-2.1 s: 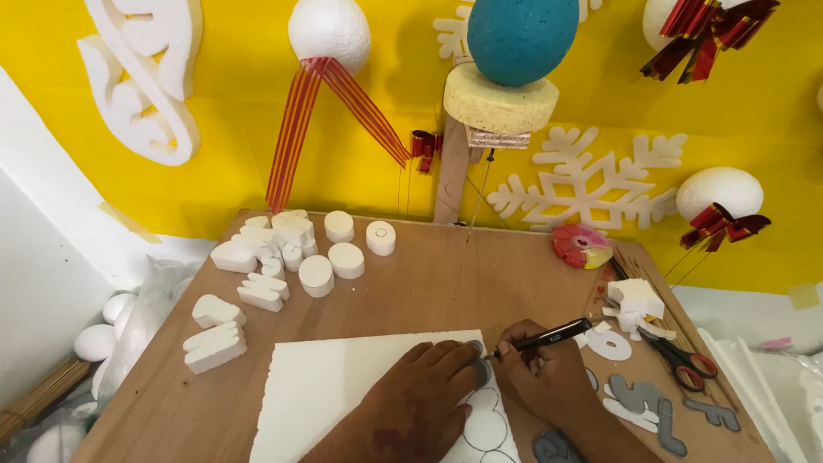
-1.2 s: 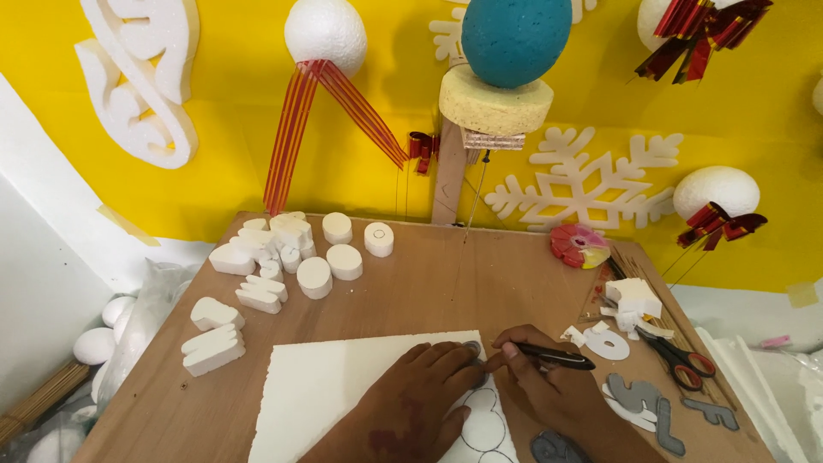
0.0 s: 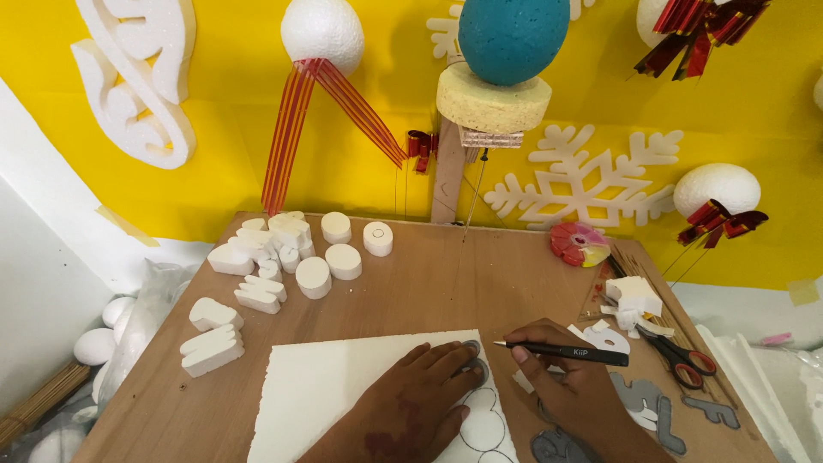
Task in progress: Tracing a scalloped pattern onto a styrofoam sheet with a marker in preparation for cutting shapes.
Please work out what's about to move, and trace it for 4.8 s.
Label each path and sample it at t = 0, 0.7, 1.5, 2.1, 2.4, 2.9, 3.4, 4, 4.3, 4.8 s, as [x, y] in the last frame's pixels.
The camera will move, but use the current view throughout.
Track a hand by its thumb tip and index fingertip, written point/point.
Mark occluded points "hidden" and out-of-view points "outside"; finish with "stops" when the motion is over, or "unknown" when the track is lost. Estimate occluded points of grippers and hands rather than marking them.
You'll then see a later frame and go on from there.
black marker pen: [564, 351] [546, 359] [542, 359] [542, 350] [544, 345] [544, 344] [541, 349] [550, 357] [538, 352] [533, 357]
left hand: [463, 413]/[483, 377] [461, 401]/[485, 378] [461, 404]/[483, 378] [459, 402]/[483, 376] [460, 403]/[481, 378] [458, 404]/[481, 378] [458, 406]/[480, 378] [456, 403]/[482, 380] [460, 391]/[485, 376] [463, 371]/[473, 358]
right hand: [516, 349]/[503, 341] [500, 375]/[497, 380] [499, 376]/[494, 379] [501, 368]/[497, 376] [504, 362]/[503, 370] [502, 358]/[498, 362] [499, 357]/[492, 357] [505, 356]/[496, 350] [502, 358]/[492, 355] [499, 360]/[491, 360]

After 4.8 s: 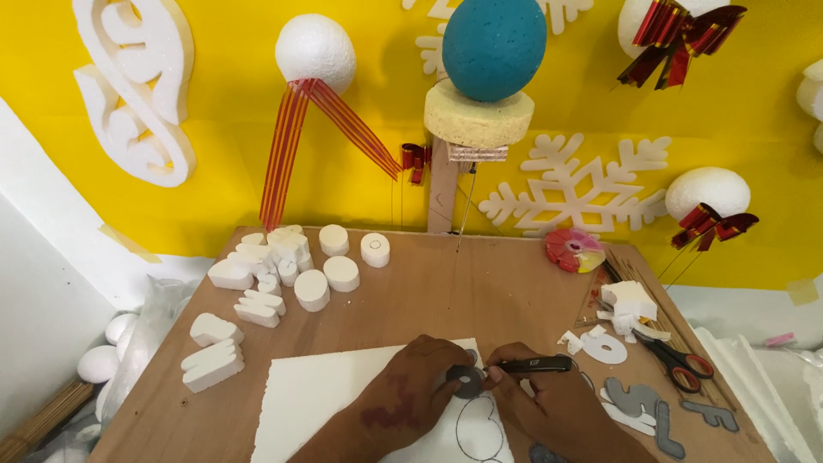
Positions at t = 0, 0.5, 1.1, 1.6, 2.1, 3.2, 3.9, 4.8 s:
black marker pen: [529, 365] [530, 369] [534, 369] [508, 380] [512, 380] [526, 371] [513, 382] [527, 379]
left hand: [459, 381]/[469, 367] [462, 383]/[464, 372] [463, 376]/[464, 375] [465, 371]/[463, 373] [462, 374]/[456, 374] [451, 373]/[451, 375] stops
right hand: [495, 369]/[487, 369] [497, 370]/[491, 369] [487, 377]/[485, 384] [469, 391]/[461, 384] [470, 393]/[466, 387] [489, 390]/[487, 390] [472, 394]/[464, 388] [490, 379]/[484, 388]

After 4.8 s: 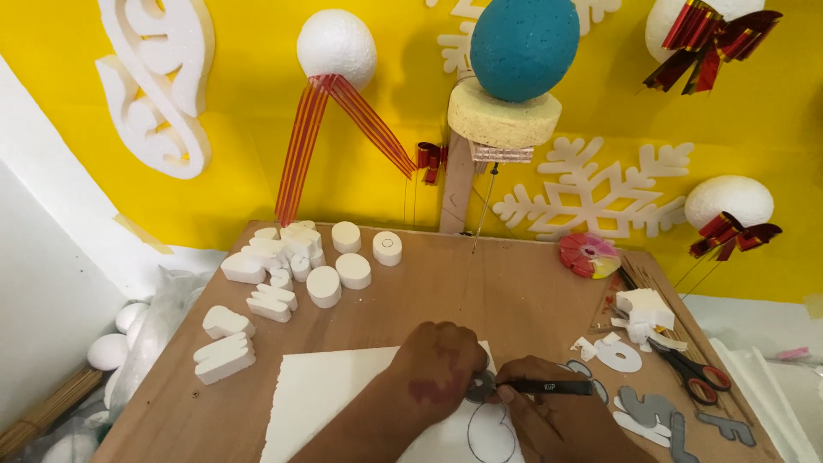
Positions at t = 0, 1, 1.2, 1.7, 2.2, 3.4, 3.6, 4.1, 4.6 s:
black marker pen: [543, 386] [552, 353] [538, 344] [508, 351] [507, 352] [510, 358] stops
left hand: [462, 374]/[465, 383] [474, 397]/[471, 361] [475, 399]/[471, 360] [472, 389]/[468, 362] [470, 389]/[466, 364] [468, 388]/[465, 370] [461, 397]/[466, 371] [445, 389]/[469, 371] [442, 389]/[469, 370]
right hand: [505, 384]/[498, 392] [506, 361]/[500, 377] [495, 358]/[489, 364] [475, 361]/[467, 361] [474, 361]/[468, 361] [474, 375]/[468, 376] stops

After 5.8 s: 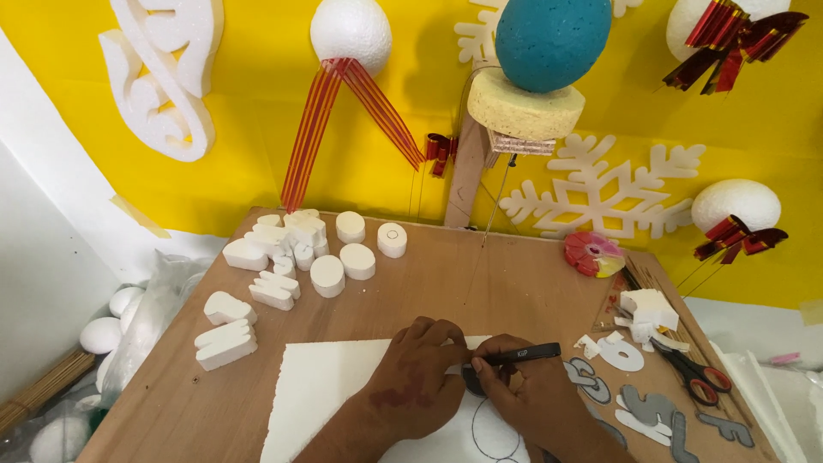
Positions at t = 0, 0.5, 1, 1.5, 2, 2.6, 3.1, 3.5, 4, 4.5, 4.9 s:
black marker pen: [514, 356] [535, 346] [543, 343] [542, 341] [542, 339] [516, 342] [517, 340] [517, 339] [517, 341] [523, 336] [519, 341]
left hand: [447, 373]/[468, 365] [471, 387]/[472, 359] [473, 381]/[477, 363] [491, 422]/[476, 391] [508, 439]/[470, 400] [504, 437]/[472, 401] [511, 442]/[474, 401] [508, 438]/[473, 405] [503, 441]/[475, 399] [501, 440]/[473, 404] [497, 441]/[472, 406]
right hand: [479, 363]/[475, 362] [493, 356]/[487, 360] [505, 345]/[498, 350] [504, 344]/[500, 360] [503, 343]/[496, 353] [477, 351]/[475, 357] [477, 351]/[476, 357] [480, 348]/[479, 352] [478, 350]/[477, 354] [486, 341]/[485, 345] [479, 352]/[479, 353]

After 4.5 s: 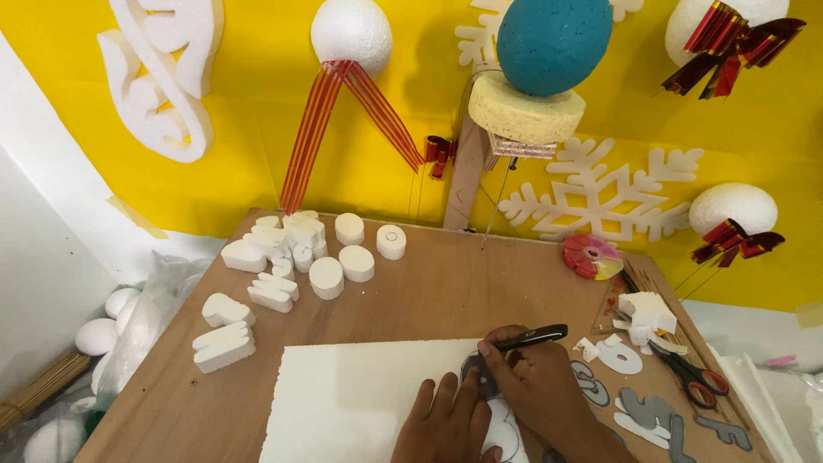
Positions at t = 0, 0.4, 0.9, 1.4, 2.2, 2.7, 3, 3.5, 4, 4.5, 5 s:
black marker pen: [523, 340] [518, 344] [521, 341] [526, 337] [531, 335] [529, 337] [537, 334] [538, 341] [542, 336] [532, 338] [538, 334]
left hand: [500, 444]/[473, 407] [496, 445]/[472, 409] [495, 445]/[471, 409] [493, 444]/[473, 406] [495, 443]/[472, 407] [496, 441]/[473, 405] [498, 443]/[472, 409] [492, 432]/[477, 392] [498, 424]/[479, 388] [502, 436]/[482, 392] [500, 431]/[483, 386]
right hand: [486, 344]/[484, 348] [479, 355]/[479, 356] [483, 350]/[480, 350] [489, 340]/[485, 344] [493, 339]/[490, 342] [490, 340]/[488, 341] [501, 336]/[498, 342] [503, 339]/[496, 347] [505, 334]/[495, 346] [494, 340]/[489, 343] [502, 336]/[497, 340]

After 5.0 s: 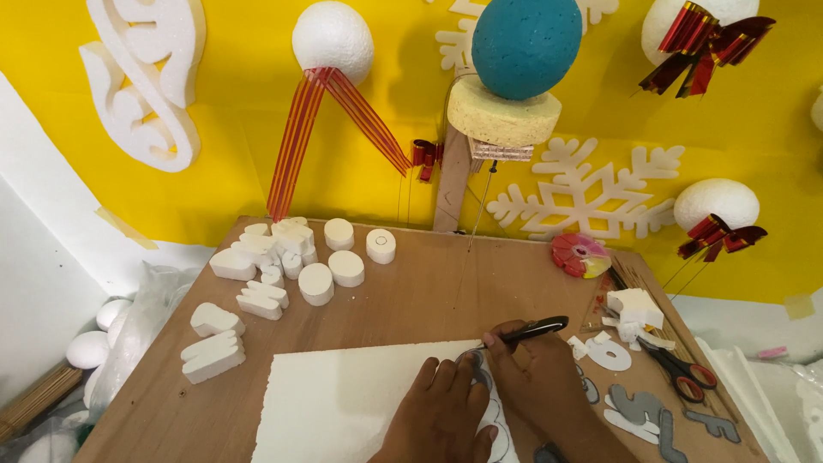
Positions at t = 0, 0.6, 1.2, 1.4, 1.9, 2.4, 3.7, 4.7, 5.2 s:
left hand: [492, 431]/[474, 386] [495, 430]/[478, 383] [493, 429]/[479, 381] [492, 421]/[478, 382] [482, 420]/[481, 375] [485, 420]/[482, 374] [485, 419]/[482, 378] [489, 427]/[483, 371] [487, 425]/[483, 370]

